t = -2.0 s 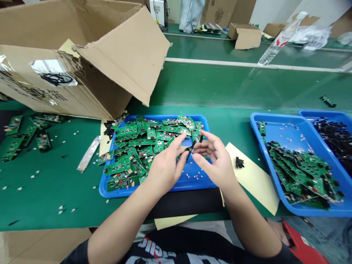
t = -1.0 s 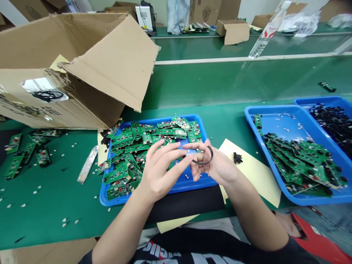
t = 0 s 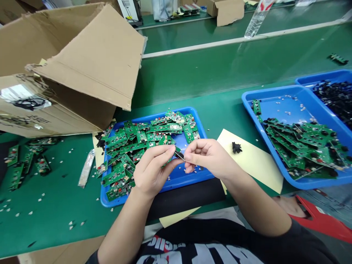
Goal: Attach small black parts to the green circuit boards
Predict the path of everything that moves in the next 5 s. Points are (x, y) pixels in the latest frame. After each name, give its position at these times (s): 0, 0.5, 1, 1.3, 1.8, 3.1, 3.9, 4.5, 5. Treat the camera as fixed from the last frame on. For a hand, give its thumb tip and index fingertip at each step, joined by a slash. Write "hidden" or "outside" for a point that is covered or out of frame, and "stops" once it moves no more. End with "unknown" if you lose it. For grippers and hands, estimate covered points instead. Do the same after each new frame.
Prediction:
green circuit board: (178, 155) (176, 155) (176, 157) (172, 161) (175, 159) (175, 154) (182, 158) (180, 159) (189, 166)
short black foam strip: (182, 156) (182, 153) (179, 149) (179, 150) (189, 147) (183, 152) (182, 148) (178, 148) (217, 153)
left hand: (179, 158)/(177, 151) (183, 164)/(179, 150) (174, 153)/(186, 147) (174, 149)/(183, 154) (181, 160)/(187, 159) (183, 161)/(180, 144) (183, 155)/(184, 144) (179, 152)/(178, 144) (184, 158)/(184, 151)
right hand: (181, 159)/(185, 158) (184, 157)/(184, 158) (186, 153)/(180, 151) (189, 151)/(180, 153) (193, 152)/(187, 139) (184, 155)/(184, 154) (188, 151)/(184, 154) (184, 150)/(182, 157) (217, 132)/(213, 137)

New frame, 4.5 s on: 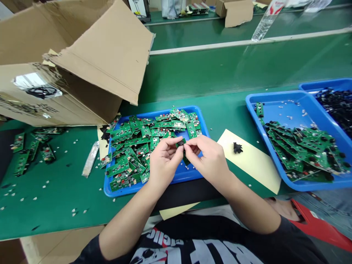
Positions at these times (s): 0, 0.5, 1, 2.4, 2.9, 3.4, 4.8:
green circuit board: (184, 154) (192, 161) (245, 174) hidden hidden hidden hidden
short black foam strip: (182, 143) (220, 150) (264, 158) hidden hidden hidden hidden
black foam sheet with yellow backing: (187, 193) (187, 193) (187, 193) (187, 193) (187, 193) (187, 193) (198, 204)
left hand: (184, 147)/(182, 140) (188, 153)/(188, 147) (250, 162)/(238, 153) (238, 152)/(239, 144) (235, 154)/(232, 152) (236, 174)/(235, 166) (159, 219)/(165, 219)
right hand: (188, 146)/(185, 152) (221, 130)/(217, 135) (254, 180)/(257, 158) (238, 159)/(236, 142) (235, 143)/(238, 147) (239, 142)/(242, 147) (162, 207)/(159, 208)

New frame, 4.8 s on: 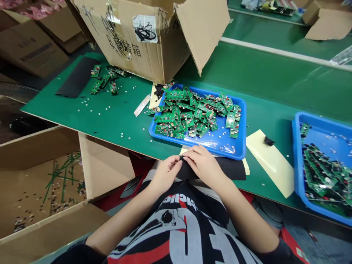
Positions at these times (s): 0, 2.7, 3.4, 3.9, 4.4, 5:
green circuit board: hidden hidden hidden hidden (171, 97) (256, 125)
long black foam strip: hidden (242, 187) (279, 195) (316, 204) (282, 180) (292, 163)
black foam sheet with yellow backing: (215, 168) (214, 179) (209, 158) (232, 157) stops
left hand: (182, 162)/(185, 166) (196, 174)/(199, 167) (199, 171)/(202, 159) (153, 108)/(156, 102) (169, 103)/(164, 97) (250, 132)/(259, 137)
right hand: (186, 157)/(181, 158) (257, 185)/(259, 183) unknown

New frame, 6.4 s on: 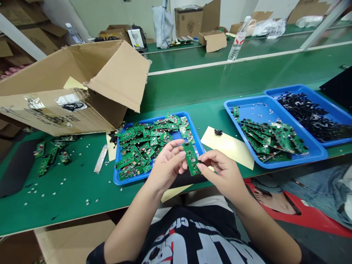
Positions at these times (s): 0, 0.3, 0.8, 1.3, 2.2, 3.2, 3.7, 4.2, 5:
green circuit board: (191, 158) (191, 159) (199, 166) (199, 165) (199, 165) (191, 183) (194, 176) (196, 165) (188, 163)
long black foam strip: (200, 161) (201, 158) (197, 153) (197, 152) (196, 149) (199, 164) (199, 161) (230, 154) (194, 164)
left hand: (190, 154)/(184, 144) (189, 153)/(185, 147) (195, 157)/(198, 151) (199, 157)/(198, 151) (198, 154)/(196, 156) (202, 170)/(196, 169) (203, 165)/(202, 178) (199, 172)/(203, 156) (188, 163)/(184, 159)
right hand: (199, 166)/(200, 166) (204, 162)/(202, 163) (205, 157)/(197, 159) (205, 156)/(197, 159) (206, 153)/(198, 152) (207, 160)/(201, 163) (209, 159)/(199, 157) (245, 152)/(227, 139) (198, 170)/(197, 169)

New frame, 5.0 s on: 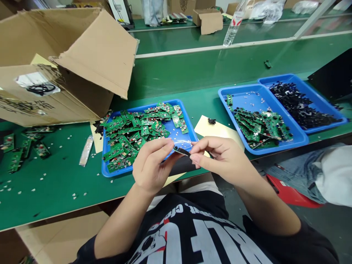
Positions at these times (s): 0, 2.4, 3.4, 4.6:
long black foam strip: (186, 153) (215, 160) (181, 158) hidden
left hand: (181, 152)/(176, 148) (178, 154)/(182, 145) (174, 155)/(173, 151) (175, 150)/(184, 137)
right hand: (191, 158)/(189, 157) (206, 143)/(195, 133) (181, 157)/(185, 157) (202, 128)/(199, 136)

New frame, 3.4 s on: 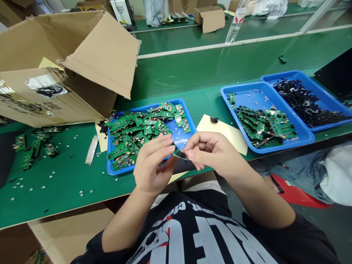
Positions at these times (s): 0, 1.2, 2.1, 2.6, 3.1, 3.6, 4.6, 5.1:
green circuit board: (179, 155) (184, 153) (194, 156) (201, 155) (280, 126) hidden hidden hidden
green circuit board: hidden hidden hidden hidden hidden hidden (165, 153) (174, 155)
long black foam strip: (183, 155) hidden (203, 146) (207, 145) (296, 122) (266, 129) (187, 147) (187, 148)
left hand: (177, 153)/(176, 149) (177, 148)/(187, 135) (182, 146)/(190, 132) (193, 144)/(202, 132) (175, 146)/(177, 135) (154, 135)/(151, 130) (167, 145)/(165, 135) (181, 158)/(179, 151)
right hand: (184, 155)/(188, 155) (204, 126)/(202, 134) (195, 160)/(199, 140) (201, 156)/(202, 140) (288, 124)/(298, 116) (238, 142)/(237, 136) (187, 154)/(185, 145) (186, 155)/(185, 143)

